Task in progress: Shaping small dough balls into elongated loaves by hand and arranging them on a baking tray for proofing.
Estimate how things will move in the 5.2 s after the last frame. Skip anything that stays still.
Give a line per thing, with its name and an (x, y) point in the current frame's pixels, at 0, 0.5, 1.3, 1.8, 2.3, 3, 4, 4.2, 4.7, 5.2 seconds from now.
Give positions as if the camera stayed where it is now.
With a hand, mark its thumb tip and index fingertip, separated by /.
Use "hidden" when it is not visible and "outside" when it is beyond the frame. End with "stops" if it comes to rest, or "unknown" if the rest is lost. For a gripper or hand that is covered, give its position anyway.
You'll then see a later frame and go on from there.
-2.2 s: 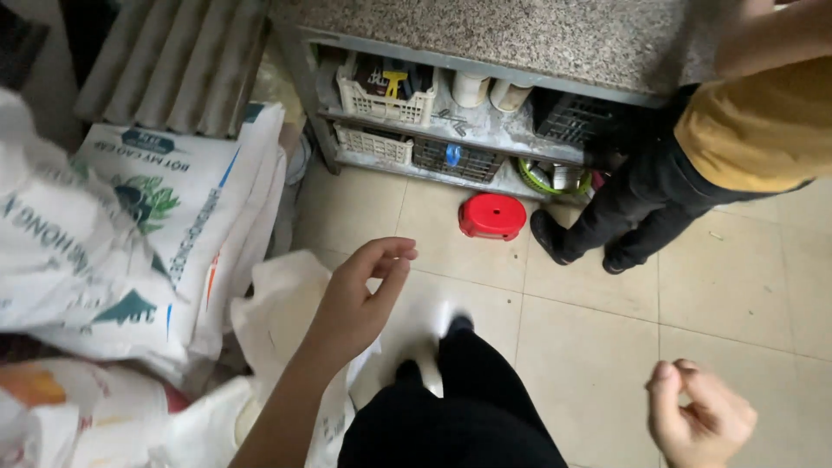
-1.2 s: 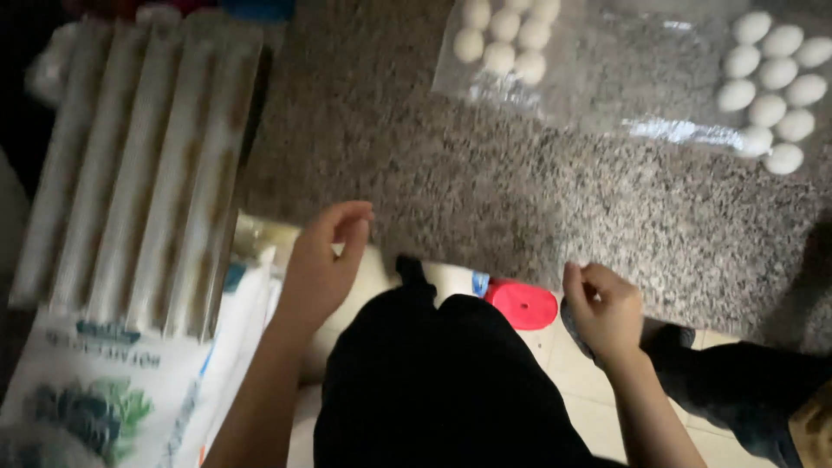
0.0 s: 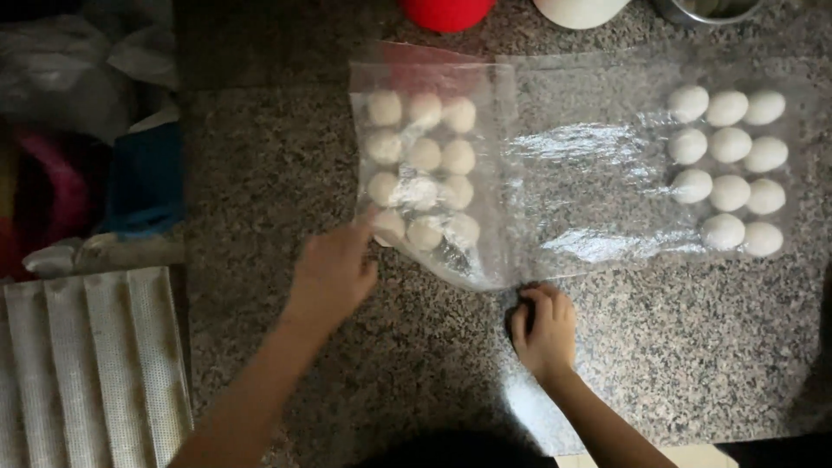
clear plastic sheet: (432, 162) (432, 163) (437, 97) (433, 93) (430, 107) stops
white dough piece: (387, 227) (387, 227) (387, 227) (387, 227) (391, 229) (451, 405) (462, 395) (470, 388) (468, 419) (579, 297)
left hand: (370, 259)/(375, 206) (389, 233)/(398, 221) (359, 73)/(350, 48) (456, 140)/(462, 113) (410, 226)/(391, 218) (468, 406)/(443, 365) (472, 360)/(472, 375) (436, 350)/(442, 346) (398, 368)/(461, 369) (369, 363)/(397, 351)
right hand: (521, 308)/(525, 295) (519, 305)/(522, 297) (517, 306)/(521, 294) (517, 305)/(519, 299) (520, 303)/(521, 298) (459, 369)/(431, 390) (498, 334)/(470, 371) (526, 305)/(497, 338) (528, 372)/(446, 375) (544, 327)/(561, 325)

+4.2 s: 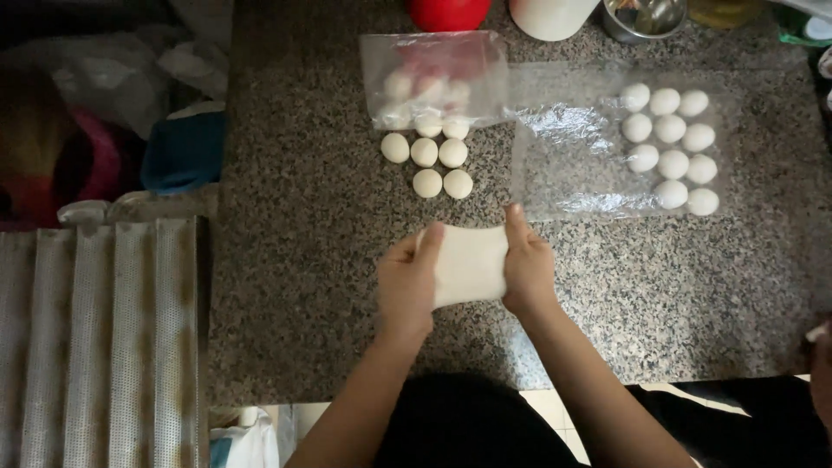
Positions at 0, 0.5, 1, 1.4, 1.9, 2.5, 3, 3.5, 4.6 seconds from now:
white dough piece: (468, 265) (466, 290) (548, 138) (435, 252) (434, 243) (444, 264) (439, 255) (438, 256) (435, 269)
left hand: (441, 226)/(445, 238) (409, 248)/(459, 269) (379, 277)/(401, 280) (412, 259)/(413, 249) (441, 269)/(439, 246) (445, 255)/(443, 234) (433, 267)/(440, 246) (440, 279)/(449, 261) (433, 299)/(443, 276)
right hand: (512, 204)/(490, 240) (515, 241)/(447, 269) (526, 189)/(537, 167) (460, 316)/(443, 304) (453, 275)/(446, 244) (453, 274)/(448, 238) (460, 276)/(451, 252) (449, 302)/(445, 275) (444, 322)/(445, 277)

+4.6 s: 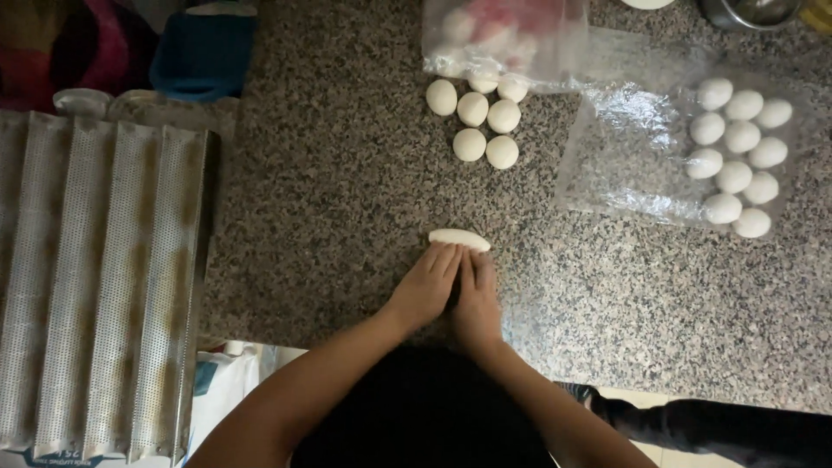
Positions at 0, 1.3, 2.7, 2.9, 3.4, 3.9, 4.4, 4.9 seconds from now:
white dough piece: (459, 239) hidden (472, 219) (468, 228) (458, 253) (448, 277) (462, 297) (468, 305)
left hand: (450, 270)/(465, 248) (470, 271)/(452, 231) (489, 182)/(458, 131) (486, 240)/(485, 191) (485, 235)/(447, 187) (437, 304)/(469, 283) (445, 308)/(456, 276) (454, 311)/(457, 293)
right hand: (454, 294)/(464, 249) (448, 270)/(452, 227) (473, 171)/(516, 142) (459, 226)/(476, 183) (462, 228)/(497, 194) (465, 303)/(468, 271) (481, 317)/(500, 279) (507, 301)/(508, 282)

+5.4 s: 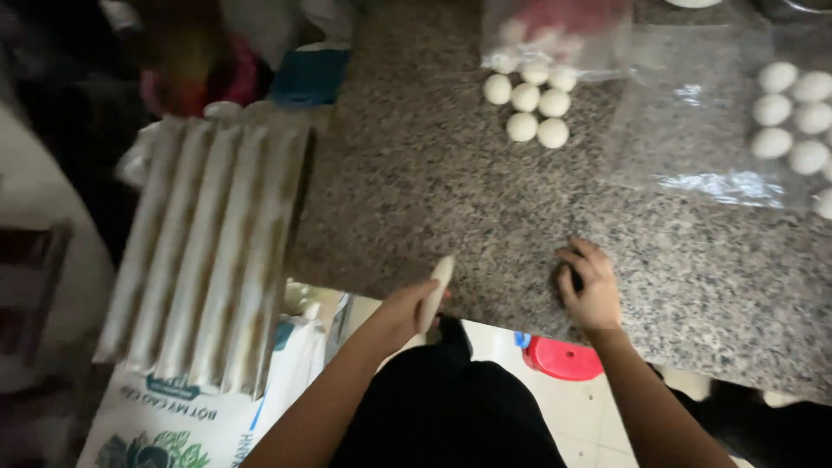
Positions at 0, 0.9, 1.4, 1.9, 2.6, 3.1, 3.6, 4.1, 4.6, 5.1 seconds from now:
white dough piece: (435, 292) (260, 209) (272, 189) (278, 201) stops
white dough piece: (521, 127) (521, 127) (521, 127) (521, 127) (521, 127) (521, 127) (482, 203) (419, 202) (430, 181) (419, 140)
left hand: (439, 282)/(445, 297) (230, 192)/(273, 212) (245, 165)/(287, 191) (271, 213)/(278, 214) (279, 249)/(268, 252) (490, 124)/(487, 128) (490, 213)/(484, 203) (433, 214)/(428, 200) (438, 181)/(443, 206) (435, 135)/(419, 174)
right hand: (564, 266)/(558, 252) (572, 275)/(568, 256) (574, 277)/(567, 258) (572, 276)/(567, 257) (569, 274)/(565, 255) (562, 266)/(560, 254) (564, 268)/(562, 256) (441, 190)/(425, 212) (454, 172)/(448, 185) (469, 151)/(449, 177)

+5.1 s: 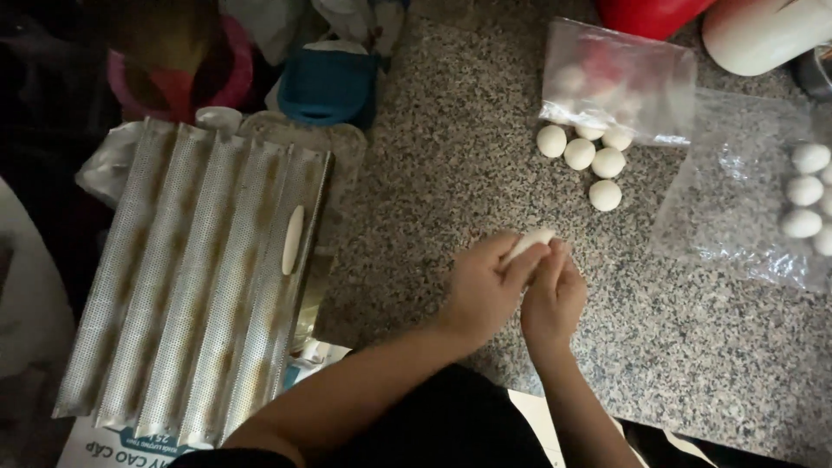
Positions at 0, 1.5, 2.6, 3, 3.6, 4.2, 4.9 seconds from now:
white dough piece: (530, 246) outside (508, 226) (506, 230) (503, 238) (499, 250) (490, 268)
left hand: (546, 239)/(517, 276) (457, 271)/(457, 280) (491, 262)/(494, 237) (490, 270)/(504, 244) (490, 275)/(504, 246) (480, 287)/(499, 261) (481, 301)/(493, 279)
right hand: (564, 246)/(527, 262) (782, 151)/(813, 126) (504, 270)/(510, 240) (499, 279)/(510, 242) (499, 289)/(505, 251) (495, 298)/(498, 264) (480, 316)/(488, 283)

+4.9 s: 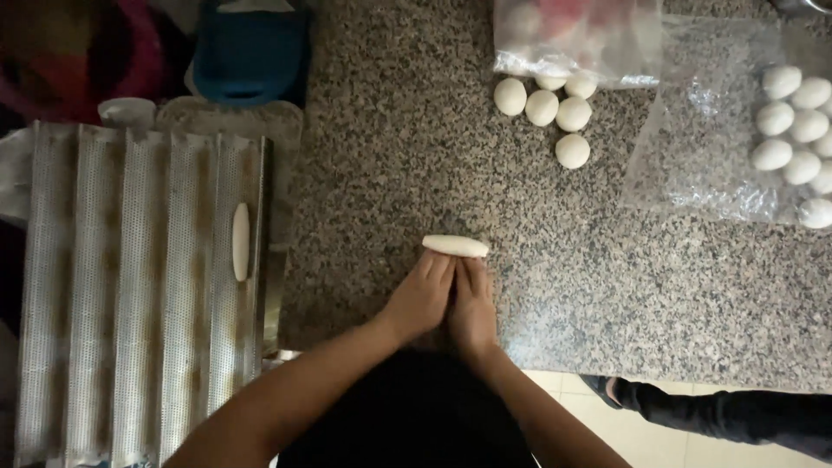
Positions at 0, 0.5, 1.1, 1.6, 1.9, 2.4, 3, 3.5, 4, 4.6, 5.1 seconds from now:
white dough piece: (455, 246) hidden hidden hidden (463, 264) hidden hidden (467, 221) (447, 287) (466, 319) (344, 301)
left hand: (450, 281)/(460, 255) (468, 225)/(458, 193) (496, 191)/(470, 144) (503, 194)/(470, 141) (479, 314)/(466, 254) (491, 214)/(485, 167) (478, 240)/(483, 181) (488, 194)/(479, 141) (404, 301)/(409, 258) (451, 345)/(453, 329) (342, 313)/(356, 302)
right hand: (453, 292)/(458, 258) (443, 246)/(454, 206) (466, 174)/(486, 140) (483, 179)/(502, 146) (460, 271)/(467, 232) (471, 204)/(486, 161) (458, 223)/(475, 187) (479, 187)/(500, 146) (487, 332)/(519, 273) (479, 332)/(473, 310) (591, 274)/(597, 259)

